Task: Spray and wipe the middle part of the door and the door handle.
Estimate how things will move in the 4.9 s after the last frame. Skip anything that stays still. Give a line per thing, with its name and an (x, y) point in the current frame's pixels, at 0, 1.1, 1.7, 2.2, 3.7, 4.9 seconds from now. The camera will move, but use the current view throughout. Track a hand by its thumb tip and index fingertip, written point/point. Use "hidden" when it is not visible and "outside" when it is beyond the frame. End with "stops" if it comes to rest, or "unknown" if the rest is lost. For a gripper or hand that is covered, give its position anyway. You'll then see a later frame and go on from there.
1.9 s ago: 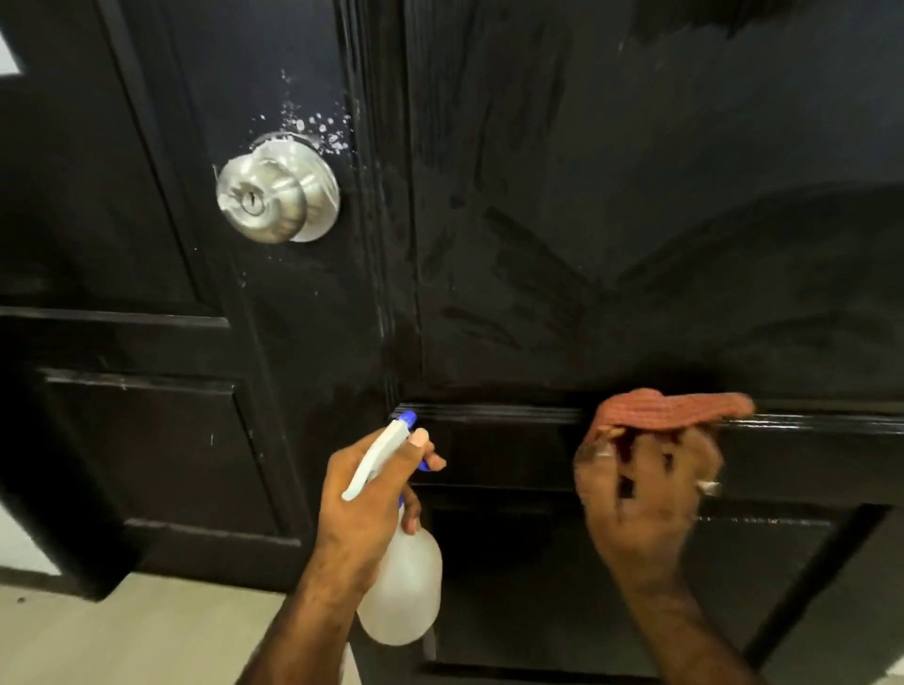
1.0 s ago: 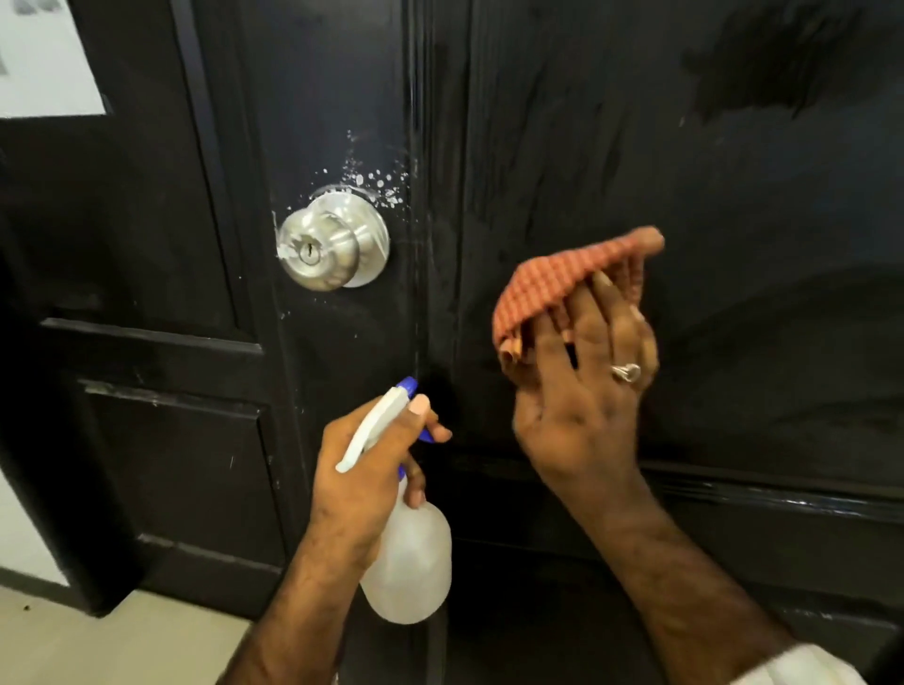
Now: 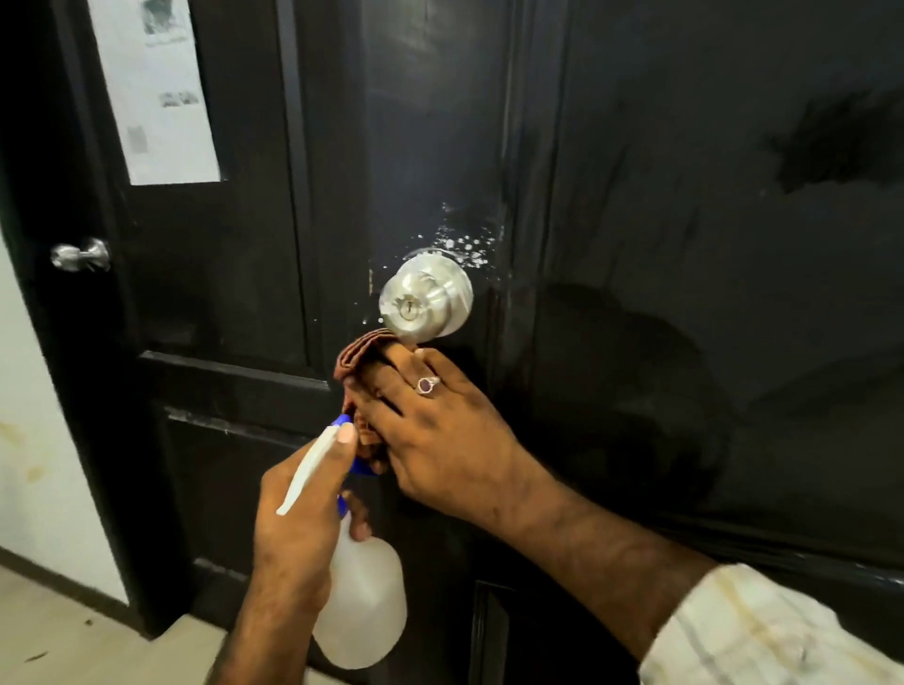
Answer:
white spray bottle with blue nozzle: (356, 572) (391, 552) (493, 561) (579, 515) outside outside
orange checked cloth: (362, 374) (488, 392) (605, 403) (697, 322) outside outside
left hand: (346, 430)/(372, 443) (384, 414)/(413, 441) (497, 415)/(523, 454) (600, 356)/(617, 404) outside outside
right hand: (383, 432)/(357, 368) (494, 417)/(487, 381) (629, 443)/(609, 384) (646, 394)/(678, 327) outside outside

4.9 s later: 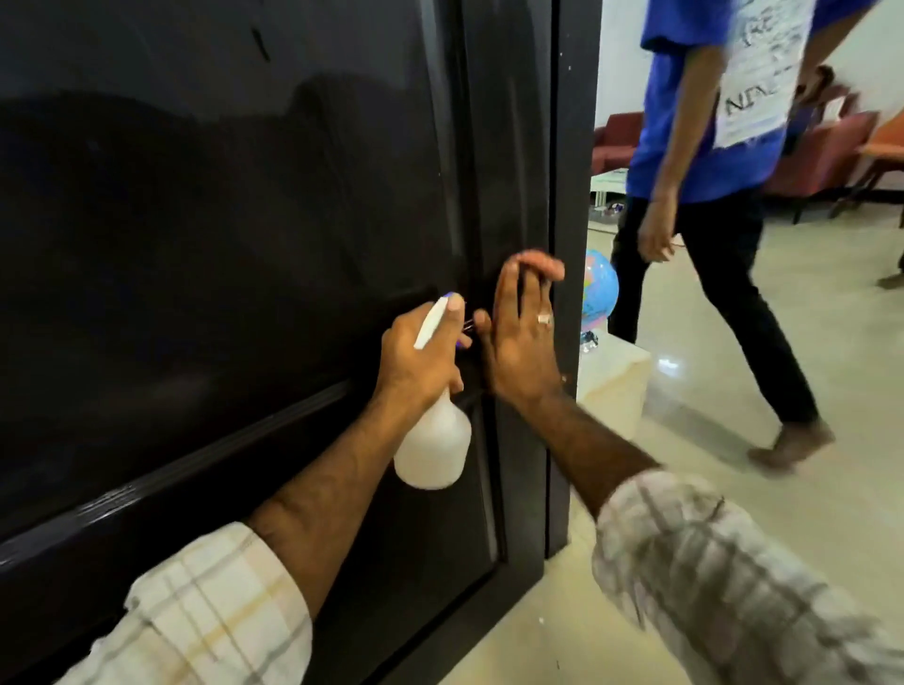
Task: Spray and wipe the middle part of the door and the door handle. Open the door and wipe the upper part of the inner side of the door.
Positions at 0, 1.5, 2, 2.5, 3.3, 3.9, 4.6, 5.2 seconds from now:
white spray bottle with blue nozzle: (432, 419) outside outside hidden hidden hidden hidden hidden
orange checked cloth: (534, 270) (450, 638) (433, 608) outside outside outside hidden hidden
left hand: (452, 295)/(465, 328) (313, 653)/(329, 665) outside unknown
right hand: (484, 306)/(516, 267) (451, 638)/(467, 588) (450, 590)/(437, 560) outside unknown

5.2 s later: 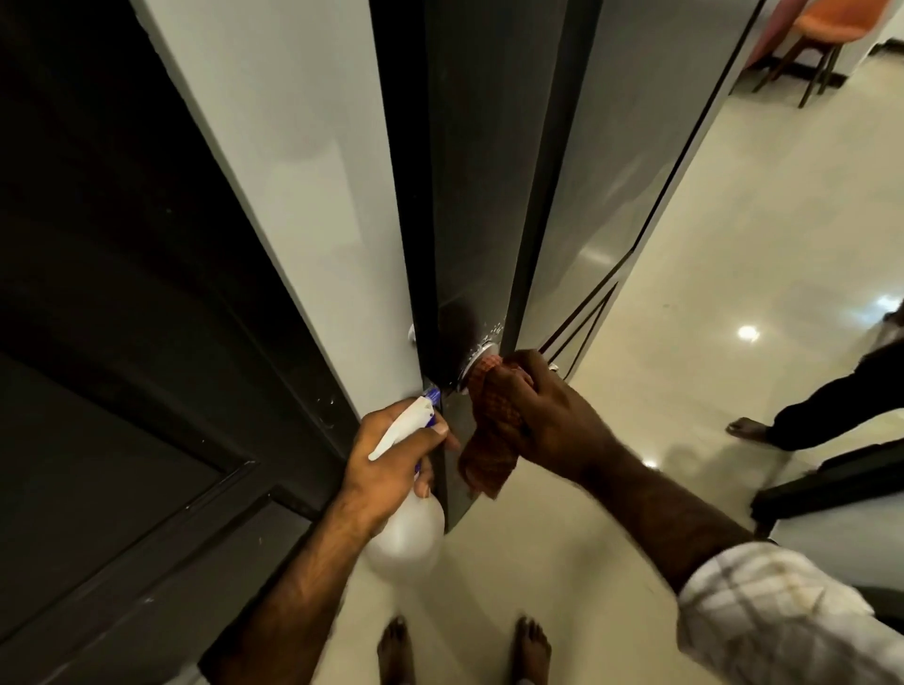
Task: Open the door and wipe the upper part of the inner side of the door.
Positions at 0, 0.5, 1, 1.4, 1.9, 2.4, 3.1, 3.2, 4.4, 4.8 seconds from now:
white spray bottle with blue nozzle: (404, 508) (395, 507) (384, 500) (397, 499) (396, 476) (380, 478) (373, 479) (373, 476) stops
orange checked cloth: (490, 421) (522, 420) (503, 331) (491, 345) (486, 344) (495, 319) (476, 343) (482, 359) (492, 346) (480, 413)
left hand: (436, 422)/(444, 433) (435, 413)/(443, 427) (417, 404)/(422, 415) (433, 412)/(444, 423) (420, 387)/(428, 396) (396, 385)/(404, 395) (376, 389)/(390, 395) (380, 388)/(392, 394) (398, 376)/(403, 384) (395, 384)/(401, 389)
right hand: (489, 425)/(494, 369) (521, 383)/(502, 364) (482, 365)/(490, 337) (488, 388)/(487, 356) (474, 379)/(483, 347) (500, 343)/(504, 310) (480, 374)/(482, 342) (472, 413)/(469, 378) (496, 353)/(489, 345) (530, 375)/(502, 367)

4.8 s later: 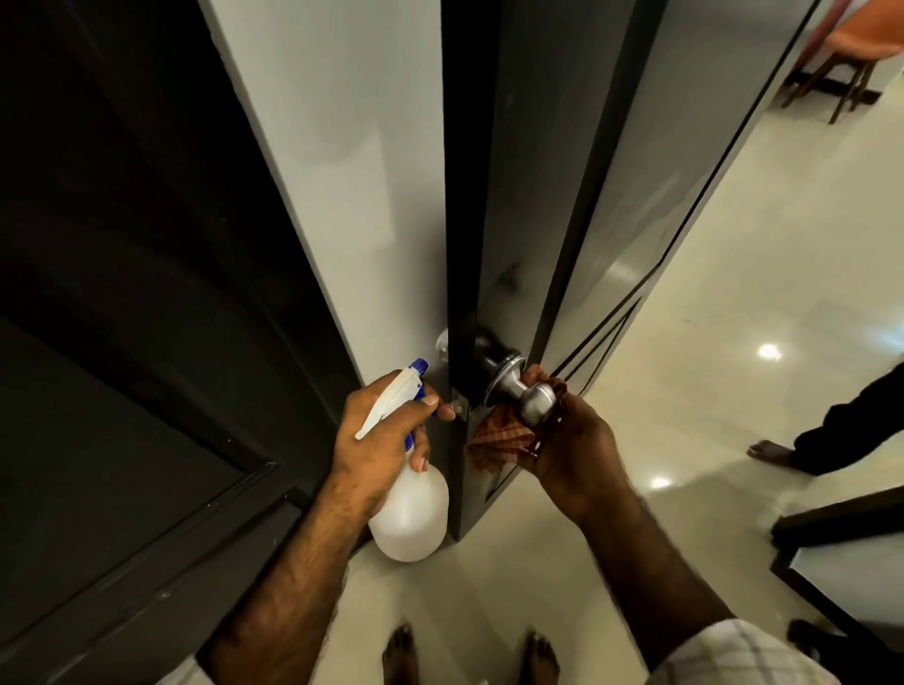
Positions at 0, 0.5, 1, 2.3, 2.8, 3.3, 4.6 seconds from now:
white spray bottle with blue nozzle: (407, 483) (419, 481) (414, 491) (394, 499) (384, 490) (396, 488) (404, 478)
orange checked cloth: (506, 427) (517, 383) (515, 397) (482, 442) (486, 392) (518, 362) (514, 367)
left hand: (425, 394)/(431, 400) (435, 394)/(440, 395) (435, 407)/(440, 412) (410, 420)/(419, 424) (401, 412)/(408, 418) (414, 408)/(422, 414) (433, 395)/(437, 398)
right hand: (559, 391)/(529, 381) (509, 434)/(499, 421) (537, 366)/(523, 365) (498, 434)/(502, 416) (484, 396)/(496, 375) (538, 337)/(541, 330) (480, 420)/(527, 353)

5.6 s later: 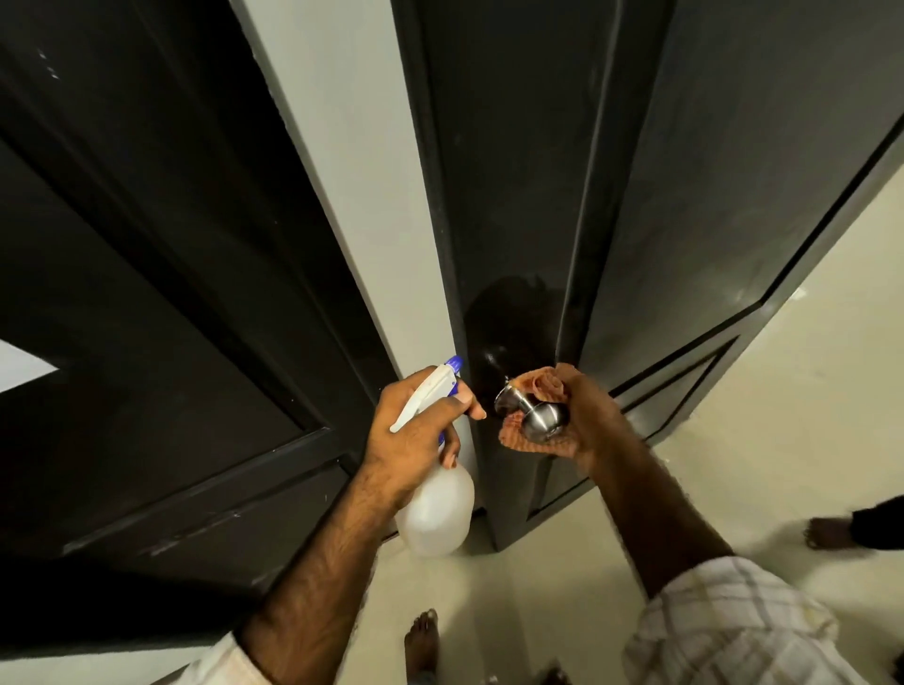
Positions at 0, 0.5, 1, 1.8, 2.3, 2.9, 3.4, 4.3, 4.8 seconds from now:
white spray bottle with blue nozzle: (434, 480) (435, 477) (445, 485) (468, 507) (487, 524) (498, 522) (506, 529) (493, 589) (524, 519)
orange checked cloth: (534, 417) (512, 409) (549, 448) (556, 431) (560, 448) (544, 472) (554, 432) (601, 496) (615, 299)
left hand: (458, 392)/(469, 399) (450, 386)/(461, 393) (456, 397)/(466, 404) (483, 411)/(493, 420) (509, 425)/(515, 436) (522, 421)/(525, 425) (531, 426)/(536, 420) (579, 513)/(573, 533) (535, 415)/(550, 410)
right hand: (556, 372)/(535, 391) (504, 456)/(507, 408) (573, 409)/(537, 406) (558, 435)/(550, 387) (556, 439)/(551, 409) (533, 462)/(520, 434) (554, 442)/(540, 385) (614, 511)/(614, 454) (604, 316)/(621, 257)

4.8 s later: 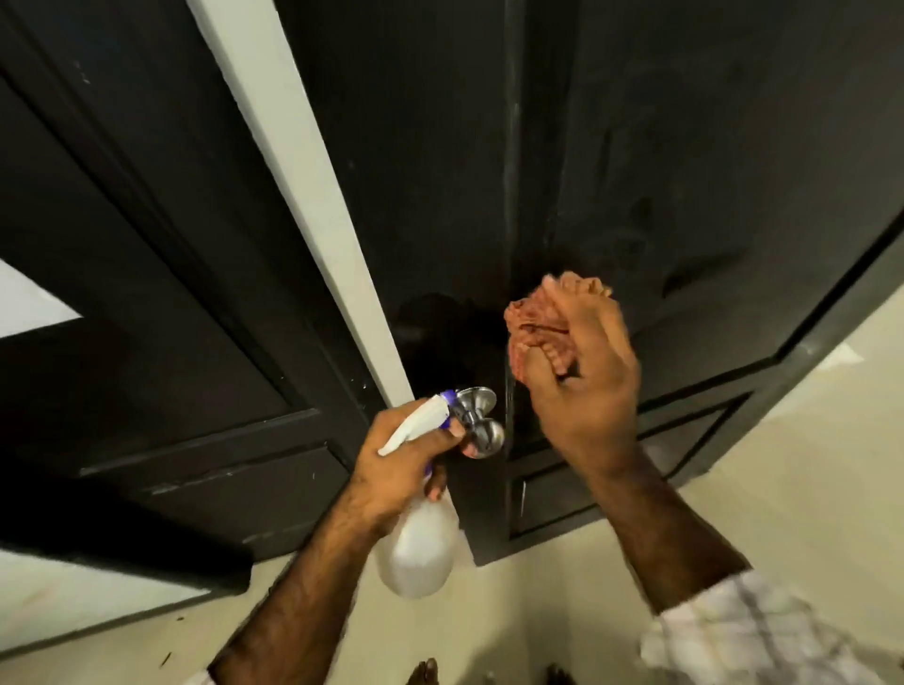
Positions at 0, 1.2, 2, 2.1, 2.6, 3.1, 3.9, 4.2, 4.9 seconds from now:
white spray bottle with blue nozzle: (418, 520) (431, 385) (422, 410) (415, 436) (354, 412) (351, 451) (371, 527) (364, 507) (313, 497)
orange checked cloth: (544, 328) (512, 310) (517, 357) (512, 336) (433, 284) (373, 271) (489, 459) (508, 451) (437, 469)
left hand: (457, 426)/(467, 424) (448, 266)/(453, 280) (444, 283)/(454, 300) (433, 309)/(444, 327) (327, 292)/(363, 292) (333, 341)/(360, 335) (376, 429)/(389, 431) (394, 421)/(405, 433) (351, 424)/(360, 433)
right hand: (533, 343)/(551, 287) (526, 334)/(506, 317) (541, 377)/(514, 360) (532, 366)/(506, 337) (463, 318)/(437, 305) (419, 318)/(371, 299) (525, 416)/(479, 421) (527, 411)/(492, 413) (463, 411)/(472, 410)

